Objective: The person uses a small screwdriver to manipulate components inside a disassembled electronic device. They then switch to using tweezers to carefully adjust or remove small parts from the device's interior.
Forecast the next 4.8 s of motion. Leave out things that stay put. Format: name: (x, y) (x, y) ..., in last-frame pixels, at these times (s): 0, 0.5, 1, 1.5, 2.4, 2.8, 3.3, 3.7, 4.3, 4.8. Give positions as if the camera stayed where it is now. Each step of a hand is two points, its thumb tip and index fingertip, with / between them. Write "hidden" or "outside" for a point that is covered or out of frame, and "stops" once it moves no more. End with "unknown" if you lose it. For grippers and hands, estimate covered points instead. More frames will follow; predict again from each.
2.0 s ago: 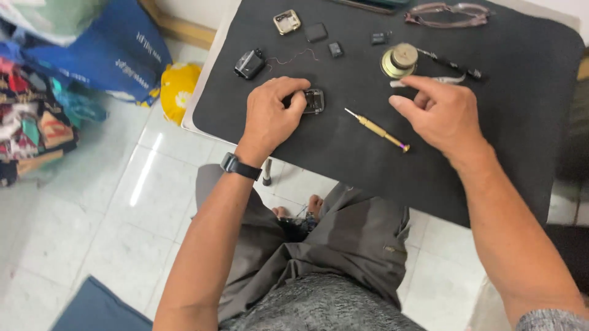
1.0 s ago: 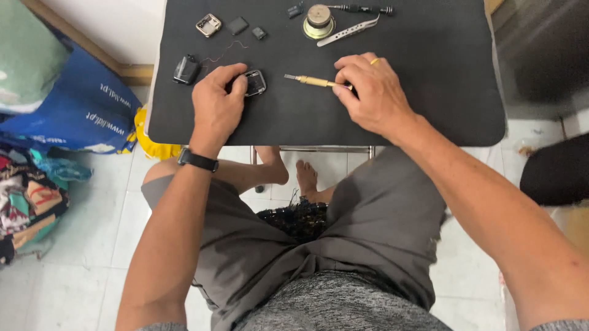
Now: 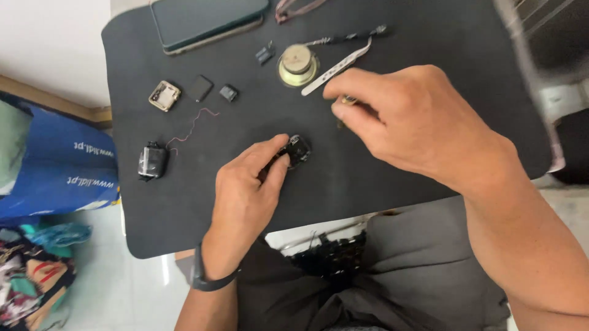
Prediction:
gold precision screwdriver: (346, 101) (349, 106) (345, 100) (382, 140) (362, 142) (372, 127) (369, 125) (354, 130) (341, 135) (336, 136)
opened black smartwatch body: (295, 150) (299, 144) (309, 146) (309, 146) (311, 150) (311, 147) (313, 149) (316, 152) stops
left hand: (283, 160)/(285, 137) (287, 151)/(291, 130) (299, 161)/(305, 135) (294, 155)/(299, 133) (294, 157)/(300, 137) (308, 160)/(304, 134) (313, 166)/(304, 123) (313, 171)/(306, 125) stops
right hand: (350, 104)/(338, 103) (342, 102)/(333, 68) (332, 111)/(329, 82) (365, 135)/(383, 123) (356, 120)/(360, 128) (374, 100)/(381, 113) (364, 100)/(372, 109) (352, 108)/(356, 106) (335, 116)/(335, 116) (330, 115)/(330, 115)

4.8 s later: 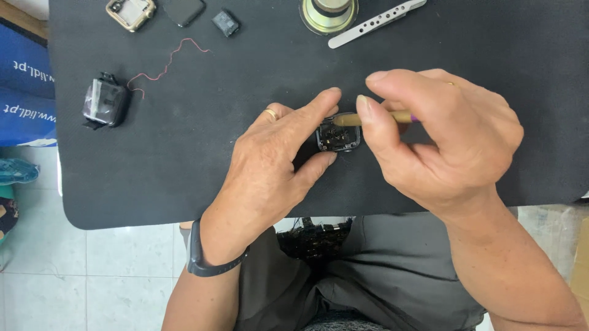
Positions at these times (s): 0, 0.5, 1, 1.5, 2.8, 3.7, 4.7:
gold precision screwdriver: (385, 118) (384, 117) (383, 118) (373, 117) (330, 89) (338, 90) (338, 91)
left hand: (327, 156)/(334, 94) (328, 158)/(335, 94) (327, 158)/(335, 95) (327, 159)/(334, 95) (325, 154)/(331, 70) (351, 141)/(304, 86) (357, 128)/(312, 75)
right hand: (378, 85)/(380, 85) (376, 83)/(373, 83) (375, 83)/(373, 85) (364, 82)/(353, 86) (335, 86)/(294, 68) (331, 87)/(310, 74) (349, 76)/(333, 82)

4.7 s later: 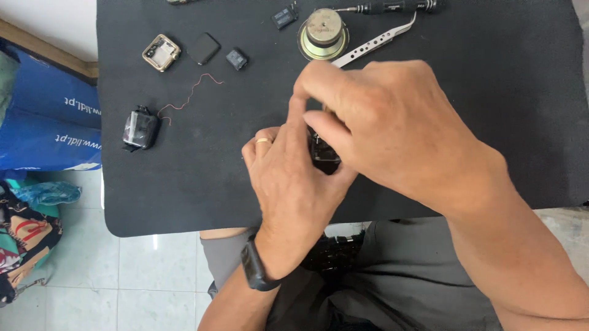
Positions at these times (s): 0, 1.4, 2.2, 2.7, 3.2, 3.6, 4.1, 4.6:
gold precision screwdriver: (328, 110) (345, 109) (348, 96) (337, 107) (338, 109) (338, 109) (341, 108) (346, 100)
left hand: (351, 141)/(308, 98) (325, 176)/(308, 111) (324, 174)/(306, 112) (325, 174)/(307, 113) (326, 173)/(308, 115) (326, 174)/(310, 117) (326, 174)/(309, 117) (327, 172)/(312, 122)
right hand: (337, 97)/(322, 103) (322, 96)/(323, 87) (336, 97)/(320, 75) (333, 99)/(308, 88) (337, 109)/(298, 92) (330, 103)/(302, 89) (340, 111)/(304, 89) (330, 100)/(319, 78)

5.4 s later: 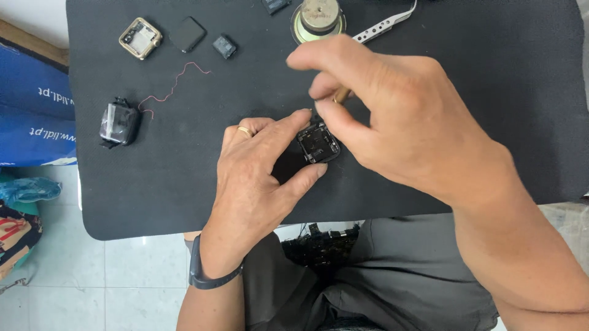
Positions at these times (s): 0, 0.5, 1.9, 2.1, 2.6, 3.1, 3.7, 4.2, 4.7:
gold precision screwdriver: (341, 96) (339, 100) (344, 96) (350, 93) (351, 95) (351, 98) (347, 103) (353, 98) (352, 115)
right hand: (333, 98)/(302, 65) (332, 95)/(303, 73) (328, 93)/(309, 66) (341, 101)/(315, 63) (333, 94)/(323, 66) (343, 102)/(319, 66) (337, 98)/(318, 78) (333, 97)/(326, 75) (323, 96)/(320, 88)

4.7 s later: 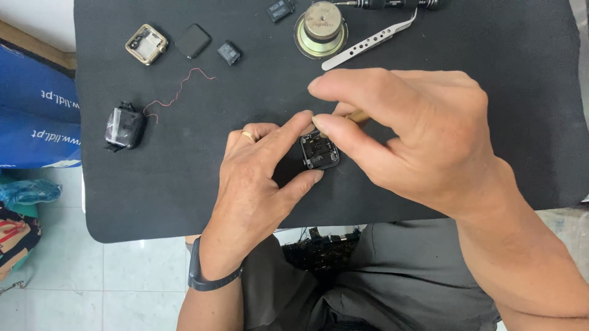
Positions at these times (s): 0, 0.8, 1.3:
gold precision screwdriver: (355, 117) (337, 123) (335, 122)
right hand: (327, 99)/(324, 90) (311, 109)/(304, 96) (308, 108)/(304, 97)

